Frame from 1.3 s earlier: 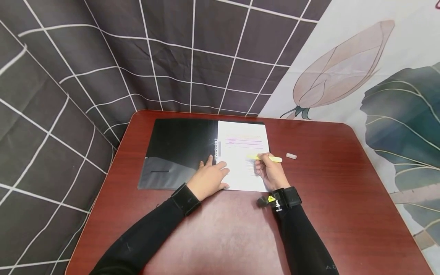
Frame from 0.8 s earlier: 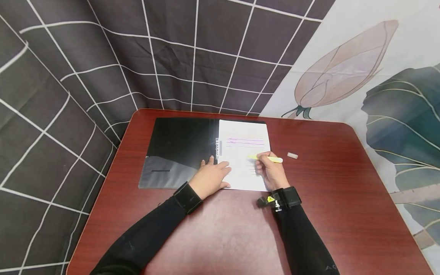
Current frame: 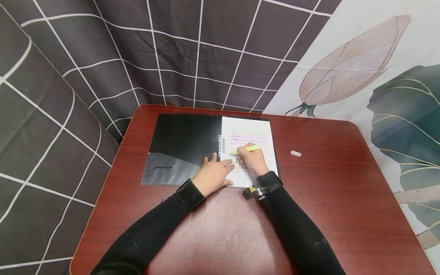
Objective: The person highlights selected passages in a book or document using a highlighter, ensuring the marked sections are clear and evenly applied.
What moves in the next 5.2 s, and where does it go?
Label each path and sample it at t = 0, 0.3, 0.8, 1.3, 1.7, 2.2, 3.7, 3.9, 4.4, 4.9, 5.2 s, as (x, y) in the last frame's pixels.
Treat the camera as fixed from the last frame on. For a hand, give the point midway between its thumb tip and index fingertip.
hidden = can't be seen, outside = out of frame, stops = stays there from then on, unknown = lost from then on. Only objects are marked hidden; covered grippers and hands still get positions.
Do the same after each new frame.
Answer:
yellow highlighter: (247, 149) (247, 149) (248, 151) (247, 151) (246, 152) (248, 151) (253, 152) (255, 152) (257, 153) stops
right hand: (243, 152) (242, 152) (243, 153) (242, 153) (241, 154) (243, 154) (248, 154) (249, 155) (252, 155) stops

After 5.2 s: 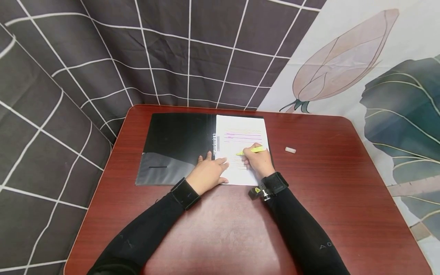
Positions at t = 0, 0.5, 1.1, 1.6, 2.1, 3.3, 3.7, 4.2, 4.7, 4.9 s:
yellow highlighter: (254, 150) (255, 150) (257, 150) (259, 150) (261, 150) (264, 151) (266, 151) (268, 152) stops
right hand: (249, 153) (251, 153) (252, 153) (254, 153) (256, 154) (260, 154) (261, 154) (263, 154) stops

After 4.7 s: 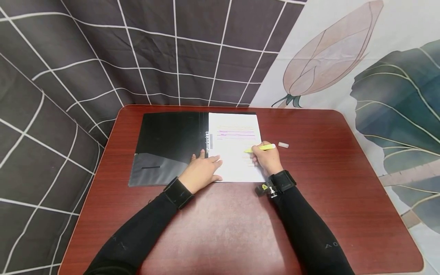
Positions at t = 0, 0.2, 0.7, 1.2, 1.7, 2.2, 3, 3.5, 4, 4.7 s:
yellow highlighter: (263, 148) (263, 148) (265, 149) (268, 149) (270, 149) (272, 149) (275, 150) (254, 146) (233, 147) (233, 147)
right hand: (258, 150) (259, 150) (261, 150) (264, 150) (266, 150) (268, 151) (271, 151) (250, 147) (230, 150) (229, 150)

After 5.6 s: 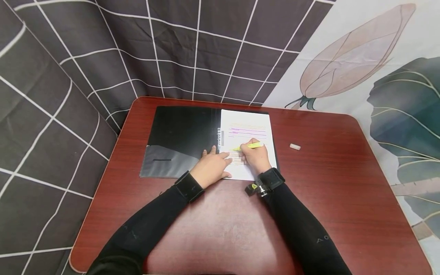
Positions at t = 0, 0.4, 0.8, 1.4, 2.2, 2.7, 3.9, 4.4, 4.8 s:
yellow highlighter: (250, 146) (251, 146) (253, 146) (254, 147) (255, 147) (274, 143) (293, 151) stops
left hand: (235, 169) (234, 168) (235, 168) (234, 168) (234, 168) (234, 168) (230, 174) (244, 180) (244, 179)
right hand: (246, 149) (247, 149) (249, 149) (250, 149) (251, 148) (268, 142) (292, 147) stops

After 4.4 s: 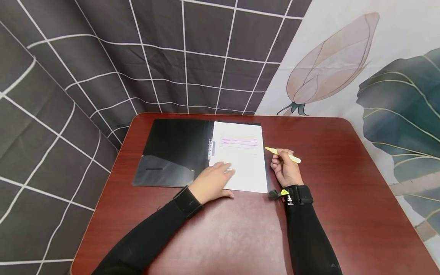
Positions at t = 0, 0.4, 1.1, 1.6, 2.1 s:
white page with highlighted text: (238, 156) (238, 156) (239, 155) (238, 147) hidden
left hand: (237, 185) (237, 184) (239, 186) (246, 169) unknown

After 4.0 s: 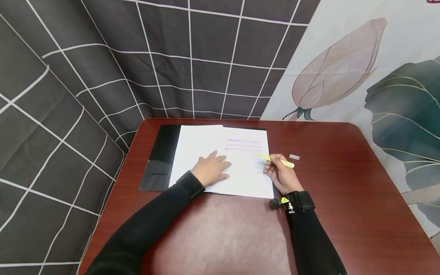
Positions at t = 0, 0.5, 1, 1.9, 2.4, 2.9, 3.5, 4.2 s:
yellow highlighter: (278, 161) (279, 162) (279, 160) (280, 160) (280, 161) (280, 161) (270, 152) (252, 142)
left hand: (233, 171) (230, 175) (234, 181) (231, 179) (228, 175) stops
right hand: (274, 157) (275, 157) (276, 156) (277, 158) (276, 157) (275, 157) (265, 150) (248, 142)

